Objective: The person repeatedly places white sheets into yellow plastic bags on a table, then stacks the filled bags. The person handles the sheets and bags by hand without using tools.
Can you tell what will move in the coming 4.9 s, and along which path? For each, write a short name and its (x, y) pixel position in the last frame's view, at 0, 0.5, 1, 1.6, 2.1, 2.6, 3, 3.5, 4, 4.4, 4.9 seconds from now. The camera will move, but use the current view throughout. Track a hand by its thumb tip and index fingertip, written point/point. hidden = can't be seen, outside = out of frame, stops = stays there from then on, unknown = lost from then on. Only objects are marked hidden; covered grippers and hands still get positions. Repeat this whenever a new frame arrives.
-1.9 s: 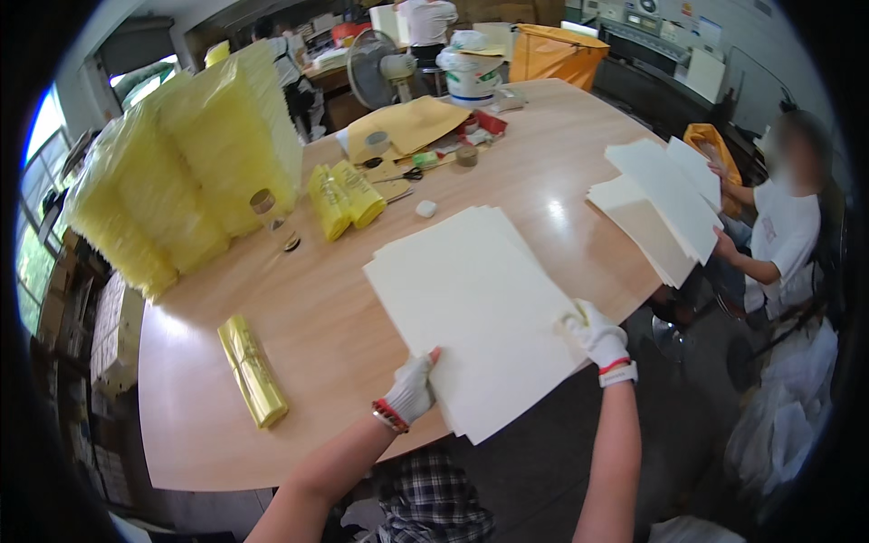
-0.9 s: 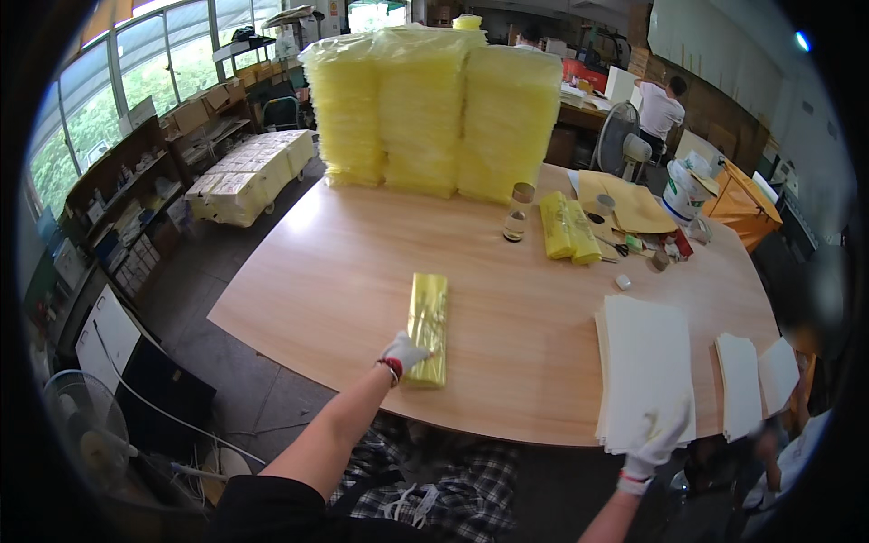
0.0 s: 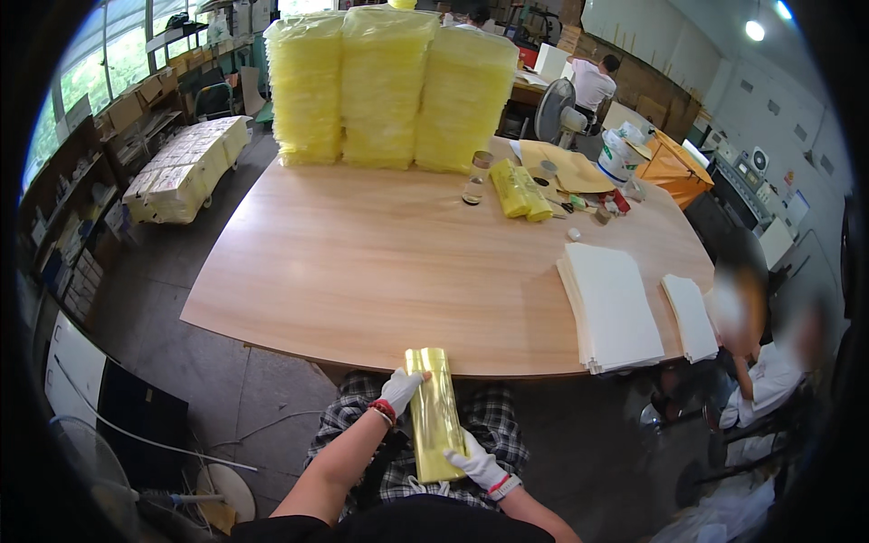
bundle of yellow plastic bags: (436, 414) (440, 421) (434, 417) (437, 347) (440, 356) (442, 356) (421, 352) (422, 348) (438, 357) (434, 361) (434, 364)
left hand: (429, 375)/(412, 376) (415, 368)/(413, 361) (406, 341)/(406, 339) (275, 427)/(268, 420) (425, 387)/(417, 364) (424, 410)/(424, 377) (367, 372)/(353, 360) (453, 407)/(442, 397) (456, 377)/(439, 360) (446, 373)/(427, 357) (387, 339)/(387, 339)
right hand: (443, 451)/(445, 426) (440, 459)/(439, 434) (438, 456)/(426, 435) (426, 387)/(452, 379) (448, 394)/(451, 390) (442, 397)/(455, 386) (443, 391)/(447, 379) (467, 380)/(456, 377) (462, 397)/(456, 388) (452, 403)/(450, 390) (447, 405)/(440, 394)

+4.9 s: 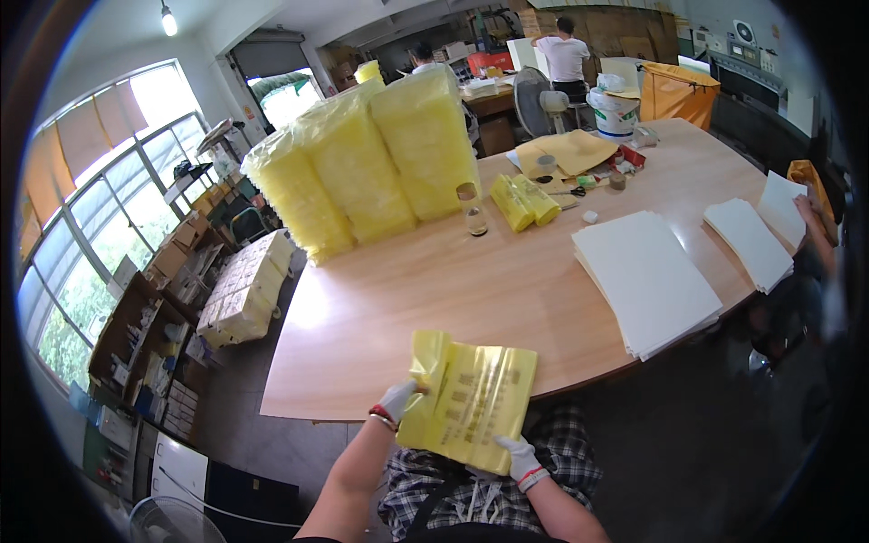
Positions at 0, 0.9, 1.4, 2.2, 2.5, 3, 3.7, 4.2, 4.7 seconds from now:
bundle of yellow plastic bags: (470, 402) (295, 407) (376, 235) (485, 321) stops
left hand: (424, 390)/(427, 390) (221, 337)/(249, 328) (319, 210)/(332, 208) (493, 384)/(498, 383) (452, 387)/(456, 386) (434, 419)/(432, 420) (425, 478)/(424, 473) (456, 413)/(454, 406) (495, 385)/(495, 385)
right hand: (498, 437)/(494, 427) (496, 441)/(492, 445) (501, 440)/(494, 445) (506, 449)/(498, 447) (512, 429)/(507, 427) (549, 409)/(545, 405) (575, 422)/(580, 423) (563, 372)/(570, 363) (579, 355)/(581, 348)

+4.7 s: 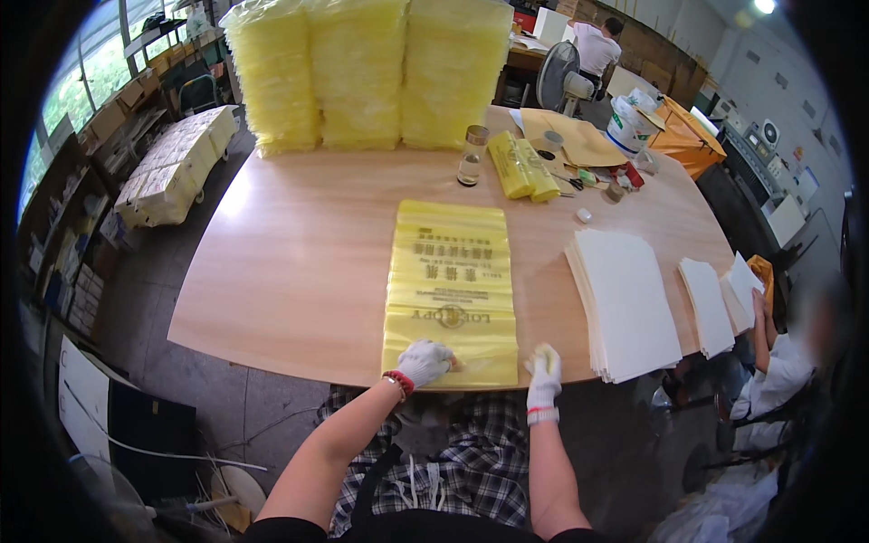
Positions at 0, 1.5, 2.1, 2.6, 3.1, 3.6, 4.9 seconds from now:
white sheet: hidden (632, 303) (584, 380) (566, 382) (544, 380) (538, 436) (422, 376)
translucent yellow printed bag: (452, 292) (450, 309) (445, 311) (445, 311) (437, 302) (437, 295) (409, 320)
left hand: (451, 363)/(449, 361) (449, 395)/(459, 397) (541, 397)/(549, 401) (513, 456)/(515, 417) (456, 361)/(463, 354) (439, 319)/(449, 313) (448, 406)/(453, 384)
right hand: (542, 353)/(544, 345) (604, 381)/(620, 352) (583, 422)/(580, 410) (532, 423)/(538, 407) (551, 443)/(557, 429) (563, 475)/(575, 459) (482, 350)/(487, 334)

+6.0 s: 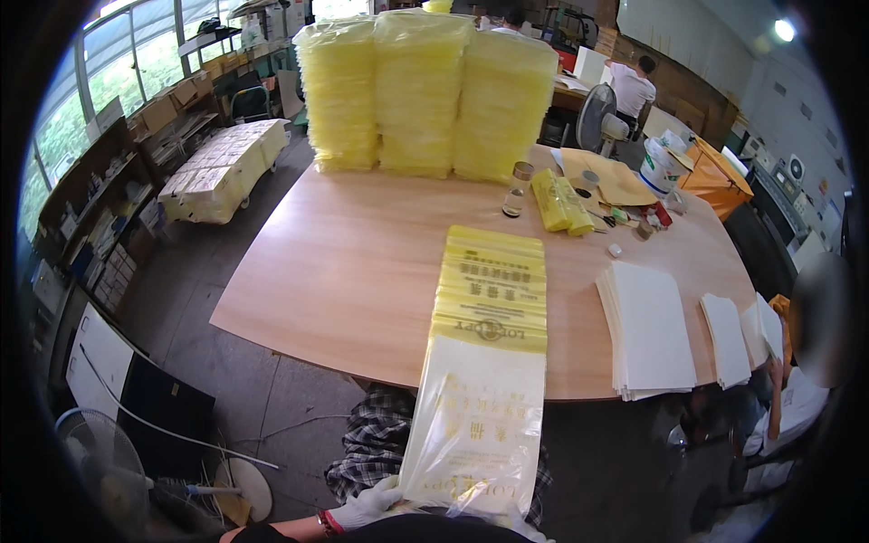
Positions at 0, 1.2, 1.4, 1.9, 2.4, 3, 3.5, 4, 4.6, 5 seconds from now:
white sheet: (478, 428) (363, 302) (356, 301) stops
translucent yellow printed bag: (478, 434) (360, 311) stops
left hand: (415, 487)/(419, 471) (290, 366)/(298, 362) (288, 408)/(293, 405) (485, 380)/(480, 371) (489, 371)/(480, 366) (486, 367)/(481, 367) (480, 349)/(472, 356) (495, 359)/(487, 360) (490, 337)/(492, 340) (516, 322)/(520, 311)
right hand: (503, 490)/(512, 467) (382, 391)/(381, 390) (412, 420)/(402, 414) (463, 453)/(463, 457) (477, 430)/(474, 433) (482, 428)/(477, 429) (486, 429)/(481, 428) (495, 381)/(487, 386) (509, 362)/(511, 369) (487, 351)/(493, 343)

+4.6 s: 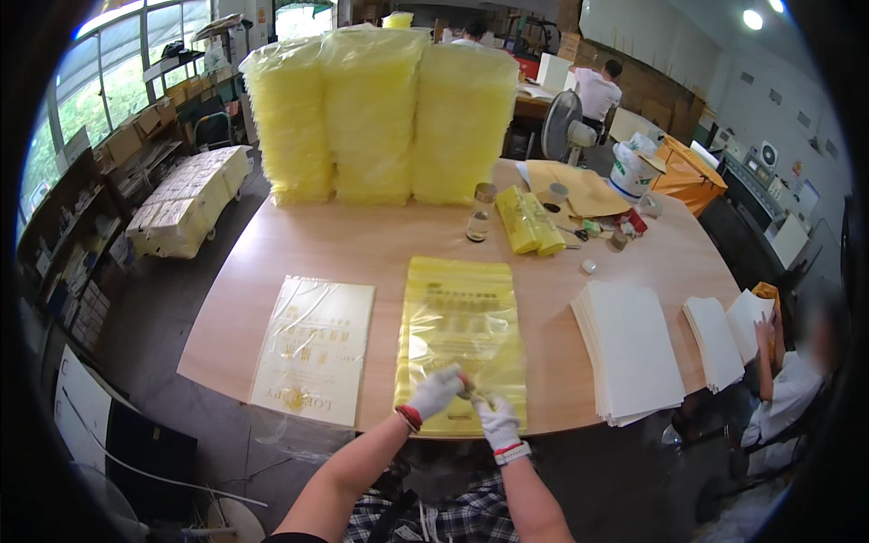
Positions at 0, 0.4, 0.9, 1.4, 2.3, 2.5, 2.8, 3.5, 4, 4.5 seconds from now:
white sheet: hidden hidden (640, 351) (639, 348) (591, 419) (508, 435) (481, 441) (459, 461) (462, 453) (449, 405)
translucent yellow printed bag: (460, 346) (461, 348) (461, 370) (457, 370) (455, 377) (450, 365) (467, 360) (464, 388) (462, 457) (447, 419)
left hand: (458, 378)/(462, 380) (483, 366)/(487, 353) (455, 423)/(461, 397) (538, 475)/(541, 464) (478, 413)/(466, 373) (484, 409)/(482, 390) (503, 454)/(505, 426) (401, 462)/(398, 457) (401, 529)/(411, 519) (388, 487)/(391, 489)
right hand: (482, 400)/(485, 407) (458, 389)/(464, 379) (591, 419)/(615, 388) (625, 399)/(632, 392) (556, 478)/(573, 456) (535, 475)/(537, 459) (514, 454)/(531, 434) (513, 477)/(526, 440) (505, 529)/(513, 499) (489, 465)/(481, 452)

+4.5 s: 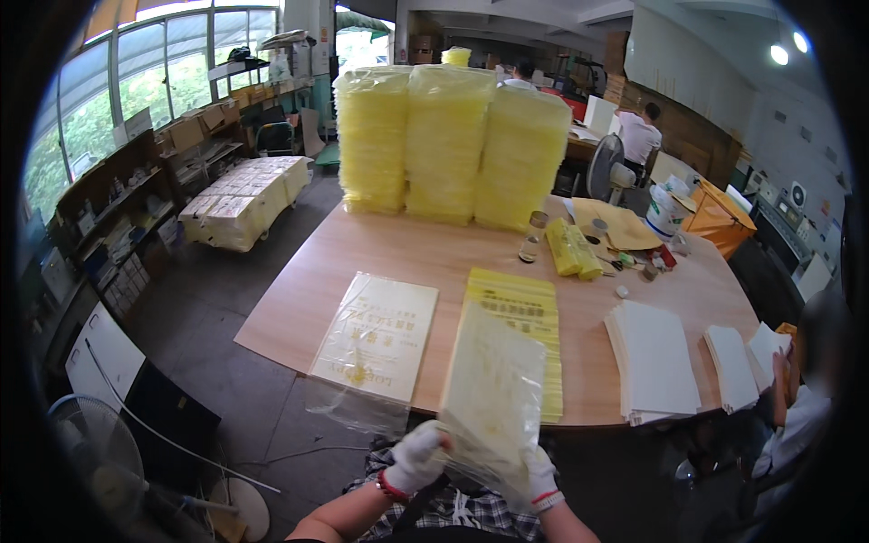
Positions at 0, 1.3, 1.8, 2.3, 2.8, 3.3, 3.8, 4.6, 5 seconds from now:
white sheet: (494, 386) (376, 334) stops
translucent yellow printed bag: (493, 395) (371, 346) stops
white sheet: hidden hidden hidden hidden (652, 352) (648, 369) (586, 412) (502, 417) (492, 424)
translucent yellow printed bag: hidden (503, 338) (508, 340) (506, 338) (516, 347) (511, 358) (511, 358) (504, 349) (504, 357)
left hand: (440, 444)/(443, 446) (485, 407)/(482, 397) (499, 391)/(498, 388) (515, 356)/(518, 348) (497, 384)/(504, 356) (579, 430)/(581, 433) (550, 485)/(559, 443) (528, 426)/(532, 401) (452, 395)/(446, 390)
right hand: (521, 447)/(514, 437) (482, 462)/(479, 460) (506, 407)/(501, 403) (497, 379)/(504, 372) (606, 413)/(627, 387) (629, 409)/(631, 404) (572, 451)/(571, 441) (547, 425)/(572, 404) (545, 426)/(559, 391)

